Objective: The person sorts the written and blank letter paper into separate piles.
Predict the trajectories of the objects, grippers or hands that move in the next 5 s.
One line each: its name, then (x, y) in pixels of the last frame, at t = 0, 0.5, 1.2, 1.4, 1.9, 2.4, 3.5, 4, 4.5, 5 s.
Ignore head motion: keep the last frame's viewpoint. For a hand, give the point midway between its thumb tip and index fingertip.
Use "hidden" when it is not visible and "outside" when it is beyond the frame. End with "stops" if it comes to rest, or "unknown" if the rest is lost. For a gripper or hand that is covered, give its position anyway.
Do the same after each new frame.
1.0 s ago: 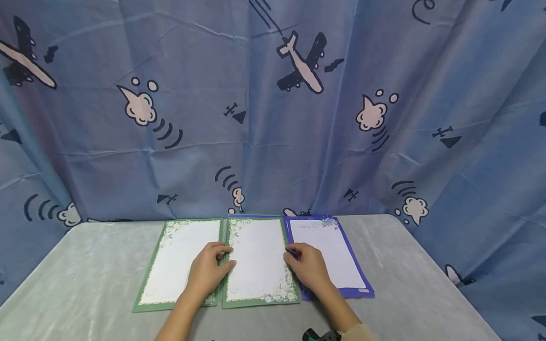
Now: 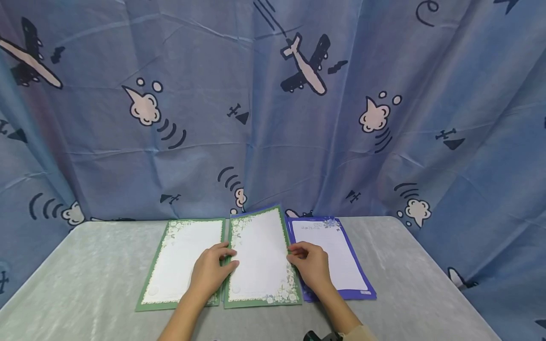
green-bordered letter paper: (261, 258) (260, 258) (260, 255) (259, 253) (260, 250) (255, 251) (194, 235) (181, 234) (184, 245) (187, 258)
left hand: (247, 258) (248, 258) (248, 258) (247, 255) (243, 249) (240, 245) (191, 222) (177, 223) (180, 233) (183, 247)
right hand: (297, 252) (299, 252) (295, 250) (295, 249) (296, 245) (291, 244) (240, 230) (227, 228) (228, 239) (229, 252)

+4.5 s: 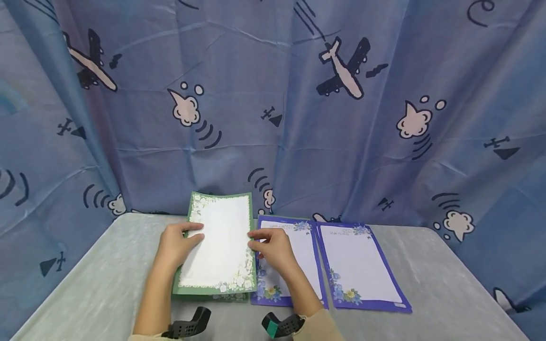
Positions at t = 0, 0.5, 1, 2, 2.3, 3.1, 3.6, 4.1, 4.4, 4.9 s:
green-bordered letter paper: (218, 242) (220, 254) stops
left hand: (212, 230) (215, 243) (215, 247) (212, 237) (232, 234) (270, 249) (273, 254) stops
right hand: (257, 239) (258, 252) (259, 253) (259, 243) (276, 247) (321, 256) stops

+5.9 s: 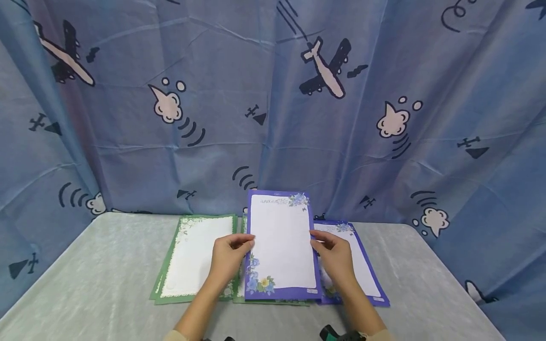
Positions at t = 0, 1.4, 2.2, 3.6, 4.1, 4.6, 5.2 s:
purple-bordered letter paper: (281, 244) (336, 218) (337, 239) (338, 262) (338, 263) (343, 263) (343, 263)
left hand: (263, 239) (313, 214) (316, 232) (320, 261) (322, 261) (321, 248) (287, 246)
right hand: (321, 236) (382, 218) (378, 230) (374, 253) (373, 252) (363, 244) (317, 246)

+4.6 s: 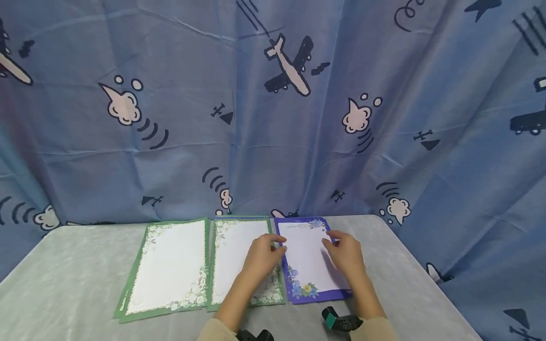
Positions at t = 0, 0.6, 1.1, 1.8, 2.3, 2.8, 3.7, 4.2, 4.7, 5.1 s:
green-bordered letter paper: (243, 261) (243, 261) (243, 261) (245, 262) (249, 264) (248, 260) (239, 244) (229, 237) (193, 229) (171, 231)
left hand: (294, 244) (260, 245) (232, 248) (230, 253) (230, 256) (230, 254) (218, 231) (210, 219) (189, 213) (167, 213)
right hand: (334, 237) (290, 242) (284, 246) (284, 250) (285, 252) (284, 251) (280, 235) (262, 214) (229, 213) (219, 228)

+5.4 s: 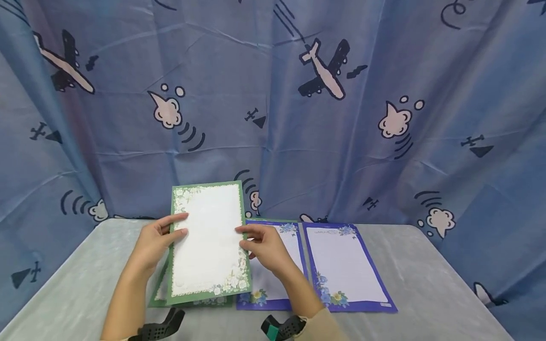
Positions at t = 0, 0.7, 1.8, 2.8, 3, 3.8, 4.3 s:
green-bordered letter paper: (208, 241) (200, 258) (202, 264) stops
left hand: (197, 222) (195, 240) (198, 248) (254, 248) (256, 251) (260, 258) (259, 256)
right hand: (247, 236) (235, 256) (235, 260) (298, 250) (304, 253) stops

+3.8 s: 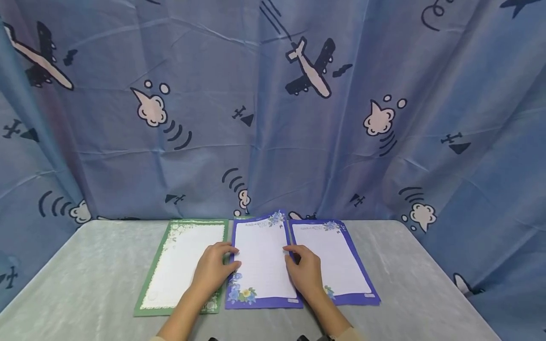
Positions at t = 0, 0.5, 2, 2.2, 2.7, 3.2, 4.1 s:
purple-bordered letter paper: (262, 260) (262, 257) (293, 241) (305, 237) (326, 239) (329, 247) (323, 259)
left hand: (249, 256) (248, 255) (279, 233) (294, 231) (314, 238) (315, 255) (314, 262)
right hand: (295, 251) (293, 249) (325, 226) (337, 223) (357, 224) (360, 233) (355, 247)

